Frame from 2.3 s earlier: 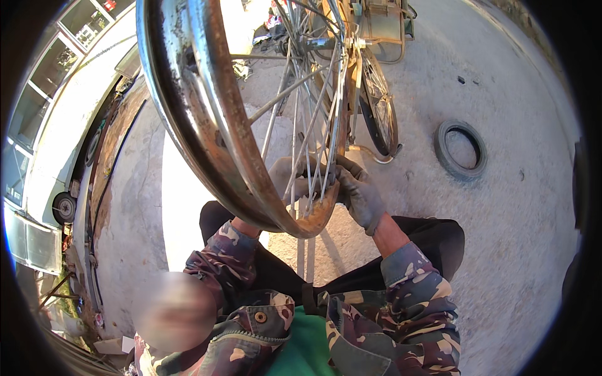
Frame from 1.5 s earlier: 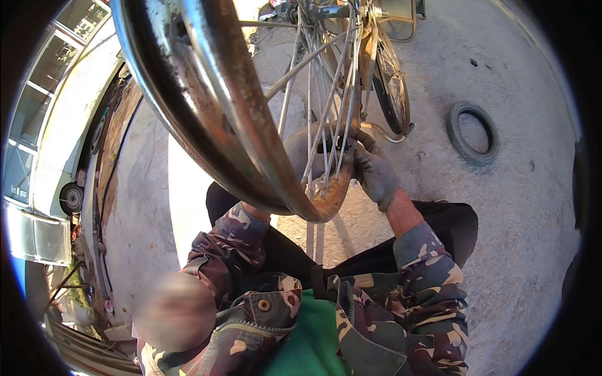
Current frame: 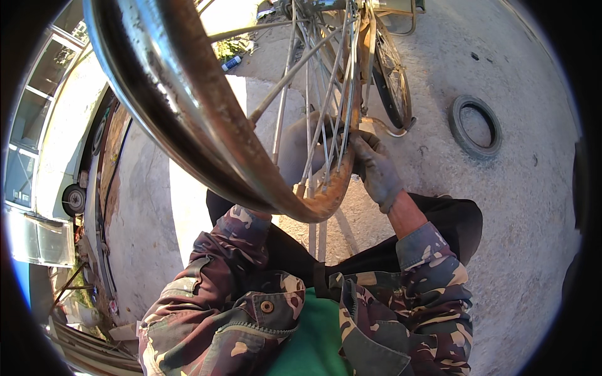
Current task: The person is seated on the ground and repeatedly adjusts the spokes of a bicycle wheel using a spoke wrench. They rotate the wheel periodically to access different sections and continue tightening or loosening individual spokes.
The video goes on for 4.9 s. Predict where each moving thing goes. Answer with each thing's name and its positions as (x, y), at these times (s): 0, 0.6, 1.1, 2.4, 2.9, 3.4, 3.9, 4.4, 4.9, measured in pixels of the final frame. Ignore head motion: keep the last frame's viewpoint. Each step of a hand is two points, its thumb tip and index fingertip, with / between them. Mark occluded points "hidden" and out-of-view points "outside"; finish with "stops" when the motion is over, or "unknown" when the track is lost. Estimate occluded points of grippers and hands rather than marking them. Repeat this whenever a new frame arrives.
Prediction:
rusty spoked bicycle wheel: (230, 127) (213, 135) (201, 143) (203, 130) (222, 130) (226, 129) (219, 127) (224, 126) (235, 126)
small dark spoke wrench: (340, 137) (334, 149) (334, 153) (336, 148) (339, 151) (341, 154) (337, 150) (334, 152) (331, 153)
left hand: (339, 140)/(337, 126) (328, 149)/(334, 131) (327, 143)/(334, 131) (327, 150)/(338, 150) (350, 142)/(350, 139) (348, 138)/(348, 138) (325, 161)/(348, 145) (339, 157)/(346, 145) (333, 130)/(338, 131)
right hand: (354, 138)/(347, 132) (354, 140)/(346, 132) (351, 141)/(345, 133) (347, 143)/(339, 137) (354, 138)/(346, 130) (354, 146)/(344, 129) (350, 151)/(340, 132) (350, 152)/(344, 131) (353, 147)/(345, 129)

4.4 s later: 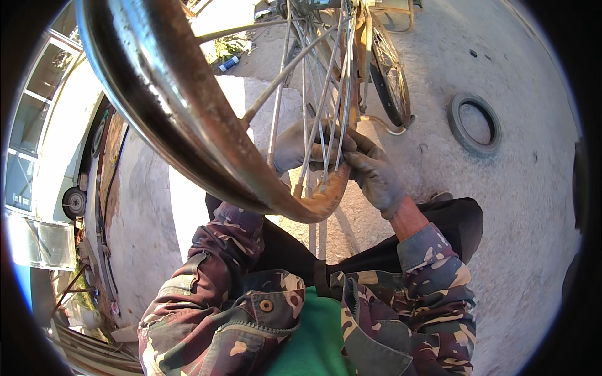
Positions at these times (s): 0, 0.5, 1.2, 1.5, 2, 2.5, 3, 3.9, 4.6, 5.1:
rusty spoked bicycle wheel: (221, 127) (233, 127) (244, 129) (242, 128) (240, 129) (263, 124) (244, 123) (272, 118) (271, 119) (252, 119)
small dark spoke wrench: (334, 153) (331, 154) (339, 149) (344, 150) (344, 152) (352, 149) (352, 147) (352, 144) (354, 137) (349, 146)
left hand: (339, 158)/(346, 146) (333, 131)/(338, 131) (334, 147)/(337, 127) (345, 148)/(348, 135) (347, 157)/(351, 139) (356, 167)/(359, 149) (360, 149)/(363, 137) (351, 163)/(367, 140) (361, 152)/(359, 140) (346, 144)/(353, 134)
right hand: (350, 152)/(344, 131) (353, 147)/(345, 129) (355, 141)/(353, 125) (355, 141)/(353, 126) (358, 140)/(354, 125) (359, 139)/(354, 123) (366, 143)/(348, 128) (364, 141)/(351, 126) (371, 136)/(354, 124) (365, 139)/(349, 127)

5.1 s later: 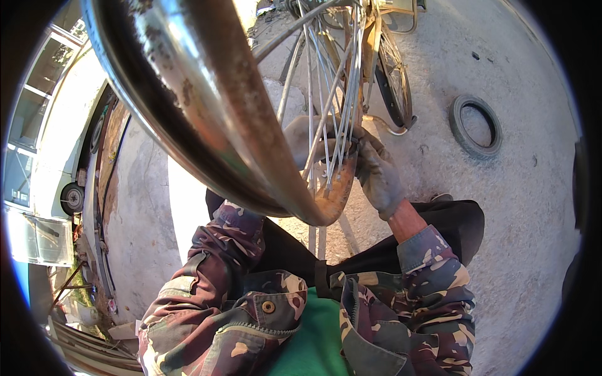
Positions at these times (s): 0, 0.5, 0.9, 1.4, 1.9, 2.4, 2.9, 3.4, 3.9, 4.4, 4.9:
rusty spoked bicycle wheel: (254, 118) (263, 116) (216, 124) (235, 125) (278, 121) (275, 119) (260, 119) (255, 124) (259, 124) (252, 122) (261, 120)
small dark spoke wrench: (351, 147) (338, 142) (328, 138) (334, 146) (338, 146) (342, 146) (346, 146) (335, 145) (331, 148) (334, 149) (346, 151)
left hand: (347, 144)/(355, 134) (352, 143)/(362, 134) (328, 126)/(339, 121) (337, 143)/(343, 134) (336, 157)/(351, 138) (351, 151)/(353, 137) (336, 146)/(331, 129) (334, 149)/(338, 132) (330, 148)/(335, 131) (342, 148)/(339, 131) (348, 155)/(352, 139)
right hand: (367, 139)/(351, 127) (363, 139)/(351, 127) (359, 141)/(352, 127) stops

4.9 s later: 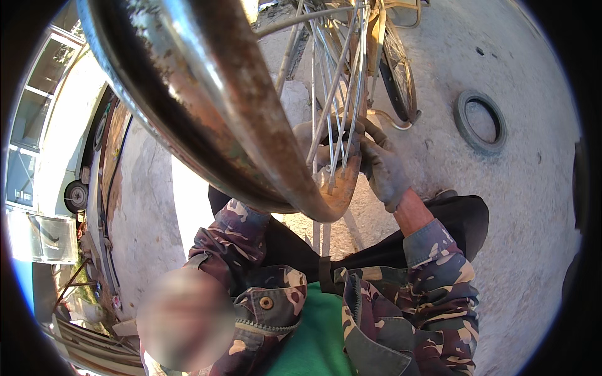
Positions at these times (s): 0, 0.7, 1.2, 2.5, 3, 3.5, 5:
rusty spoked bicycle wheel: (263, 113) (271, 108) (278, 107) (288, 107) (261, 111) (253, 111) (227, 116)
small dark spoke wrench: (350, 143) (348, 140) hidden (357, 136) (353, 135) (349, 136) (338, 139)
left hand: (352, 147)/(356, 131) (348, 140)/(346, 128) (345, 151)/(347, 145) (357, 154)/(355, 127) (344, 129)/(352, 118) (344, 132)/(344, 117) (336, 136)/(340, 127)

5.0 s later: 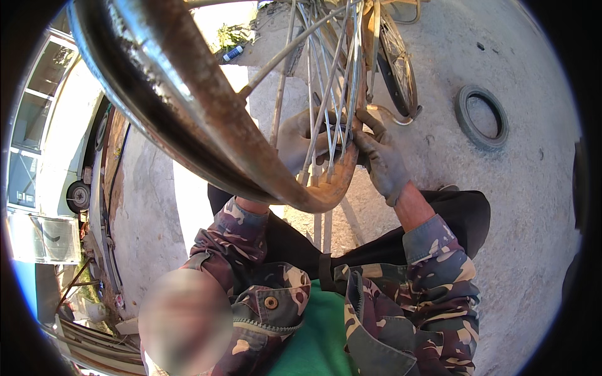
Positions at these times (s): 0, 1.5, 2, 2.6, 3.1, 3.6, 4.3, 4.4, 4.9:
rusty spoked bicycle wheel: (226, 113) (252, 112) (235, 109) (215, 114) (245, 110) (252, 110) (260, 112) stops
small dark spoke wrench: (337, 134) hidden (341, 140) (339, 140) hidden hidden (345, 141) stops
left hand: (334, 132)/(338, 123) (363, 131)/(360, 122) (347, 123)/(350, 122) (338, 143)/(355, 128) (352, 134)/(353, 126) (341, 124)/(348, 120) (342, 135)/(346, 120) (342, 135)/(349, 120) (341, 139)/(354, 127)

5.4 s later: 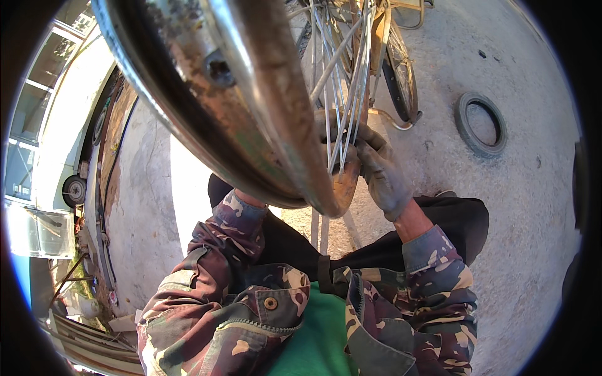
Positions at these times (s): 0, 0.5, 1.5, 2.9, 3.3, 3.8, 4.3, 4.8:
rusty spoked bicycle wheel: (282, 108) (281, 110) (299, 106) (262, 111) (280, 111) (268, 111) (259, 111) (305, 111)
left hand: (347, 149)/(359, 131) (349, 153)/(359, 136) (357, 149)/(350, 142) (332, 151)/(343, 132) (329, 164)/(354, 132) (336, 165)/(353, 133) (347, 149)/(352, 142) (354, 150)/(360, 144)

